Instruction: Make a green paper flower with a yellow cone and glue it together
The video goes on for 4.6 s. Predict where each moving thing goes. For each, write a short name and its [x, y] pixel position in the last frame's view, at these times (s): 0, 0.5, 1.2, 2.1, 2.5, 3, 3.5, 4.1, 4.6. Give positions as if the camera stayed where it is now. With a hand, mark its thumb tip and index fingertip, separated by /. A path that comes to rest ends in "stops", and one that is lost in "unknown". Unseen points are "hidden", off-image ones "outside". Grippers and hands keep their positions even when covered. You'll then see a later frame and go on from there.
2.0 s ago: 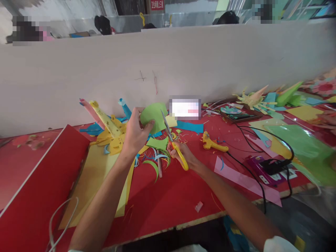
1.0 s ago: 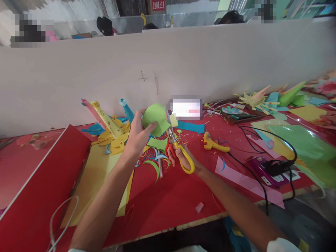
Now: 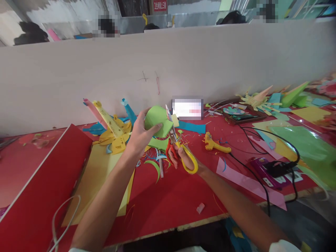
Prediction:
green paper flower cutout: [158, 121] [155, 122] [157, 123] [159, 128] [161, 129] [164, 128] [167, 127] [167, 131] [174, 137]
scissors with yellow and red handles: [177, 145] [175, 146] [175, 146] [175, 146] [177, 146] [178, 146] [179, 145] [188, 140] [186, 141]
left hand: [162, 122]/[155, 110] [157, 118]/[153, 114] [158, 120]/[153, 118] [159, 123]/[155, 119] [161, 122]/[157, 122] [164, 122]/[158, 125] [165, 123]/[159, 126] [166, 126]/[157, 130] [179, 133]/[172, 134]
right hand: [180, 148]/[173, 159] [178, 151]/[168, 158] [177, 151]/[173, 159] [178, 152]/[171, 157] [179, 149]/[173, 159] [180, 147]/[173, 158] [179, 146]/[173, 156] [179, 144]/[180, 155] unknown

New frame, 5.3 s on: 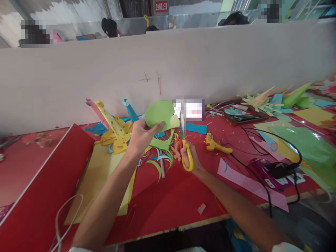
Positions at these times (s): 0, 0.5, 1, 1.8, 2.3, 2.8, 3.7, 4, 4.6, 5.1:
green paper flower cutout: [160, 115] [154, 111] [153, 111] [158, 114] [153, 109] [167, 116] [164, 129] [166, 134] [170, 140] [170, 150]
scissors with yellow and red handles: [184, 142] [176, 147] [176, 148] [177, 147] [181, 140] [177, 148] [186, 153] stops
left hand: [167, 123]/[163, 120] [160, 120]/[156, 119] [159, 119]/[155, 119] [162, 123]/[157, 123] [160, 119]/[155, 120] [168, 125]/[166, 126] [167, 131]/[161, 134] [170, 137]/[165, 137] [170, 132]/[163, 140] [169, 135]/[169, 137]
right hand: [182, 147]/[177, 152] [176, 154]/[171, 155] [174, 156]/[171, 158] [175, 154]/[173, 157] [174, 143]/[178, 147] [178, 145]/[180, 140] [178, 141]/[179, 139] [188, 131]/[181, 129] [179, 138]/[182, 141] [174, 147]/[172, 146]

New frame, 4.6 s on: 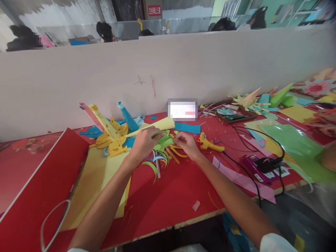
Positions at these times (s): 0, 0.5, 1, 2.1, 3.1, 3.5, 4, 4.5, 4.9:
green paper flower cutout: [165, 141] [165, 151] [171, 139] [170, 133] [167, 132] [167, 132] [166, 132] [171, 138] [172, 136]
left hand: [164, 133]/[158, 141] [163, 136]/[163, 138] [171, 136]/[162, 143] [155, 129]/[152, 113] [155, 137]/[157, 120] [155, 137]/[155, 119] [155, 137]/[155, 118] [171, 141]/[173, 120] [161, 129]/[159, 119]
right hand: [173, 139]/[177, 142] [168, 148]/[167, 147] [172, 140]/[178, 143] [183, 131]/[189, 120] [178, 137]/[177, 124] [178, 137]/[178, 123] [178, 137]/[177, 124] [177, 138]/[168, 132] [175, 138]/[179, 122]

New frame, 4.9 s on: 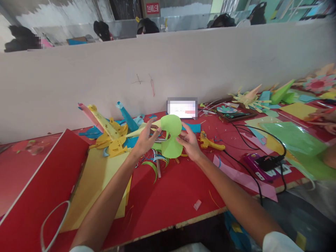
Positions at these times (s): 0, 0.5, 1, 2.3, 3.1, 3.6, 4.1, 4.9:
green paper flower cutout: [172, 136] [171, 145] [170, 144] [166, 136] [153, 129] [150, 125] [151, 129] [155, 134]
scissors with yellow and red handles: [180, 152] [180, 152] [180, 152] [180, 152] [170, 144] [174, 142] [173, 144] [170, 146]
left hand: [161, 129]/[158, 119] [161, 138]/[167, 136] [168, 141]/[167, 140] [166, 129]/[163, 133] [152, 124]/[147, 128] [147, 118]/[141, 124] [149, 122]/[145, 125] [154, 125]/[150, 127]
right hand: [175, 137]/[178, 121] [174, 138]/[175, 140] [180, 133]/[172, 133] [173, 136]/[175, 143] [181, 149]/[178, 141] [169, 142]/[171, 143] unknown

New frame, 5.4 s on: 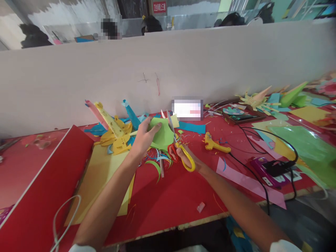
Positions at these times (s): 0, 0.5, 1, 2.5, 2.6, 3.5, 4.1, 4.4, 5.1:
green paper flower cutout: [163, 133] [165, 133] [166, 133] [163, 131] [162, 131] [168, 138] [176, 132] [178, 141] [170, 141]
scissors with yellow and red handles: [177, 146] [178, 146] [178, 146] [180, 141] [181, 141] [189, 143] [193, 137] [194, 136] [188, 142]
left hand: [162, 123]/[157, 126] [163, 124]/[156, 129] [163, 124]/[156, 131] [161, 123]/[154, 128] [161, 123]/[154, 128] [171, 133]/[167, 135] [166, 136]/[175, 143] [169, 134]/[178, 129] [172, 137]/[169, 134]
right hand: [177, 149]/[173, 156] [178, 146]/[173, 156] [178, 148]/[174, 156] [182, 143]/[175, 152] [182, 144]/[174, 151] [171, 149]/[176, 146] [181, 138]/[178, 138] [178, 141]/[180, 141] [170, 147]/[175, 144]

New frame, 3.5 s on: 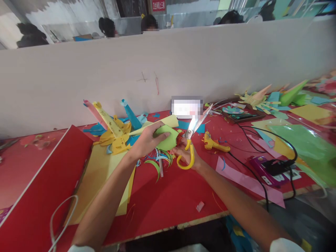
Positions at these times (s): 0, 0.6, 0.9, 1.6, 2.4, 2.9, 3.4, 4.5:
green paper flower cutout: [167, 138] [175, 132] [177, 140] [169, 140] [162, 131] [156, 128] [165, 137] [163, 144]
scissors with yellow and red handles: [188, 142] [192, 136] [193, 136] [187, 141] [176, 145] [181, 137] [176, 154] [176, 154]
left hand: [170, 133]/[165, 134] [165, 135]/[174, 143] [168, 134]/[177, 129] [171, 136]/[168, 134] [159, 123]/[157, 124] [152, 119]/[148, 121] [161, 136]/[162, 134] [164, 146]/[159, 150]
right hand: [170, 149]/[175, 145] [180, 138]/[177, 138] [177, 141]/[179, 140] [169, 147]/[174, 144] [172, 148]/[171, 154] [174, 140]/[178, 138] [174, 145]/[175, 141] [174, 142]/[169, 139]

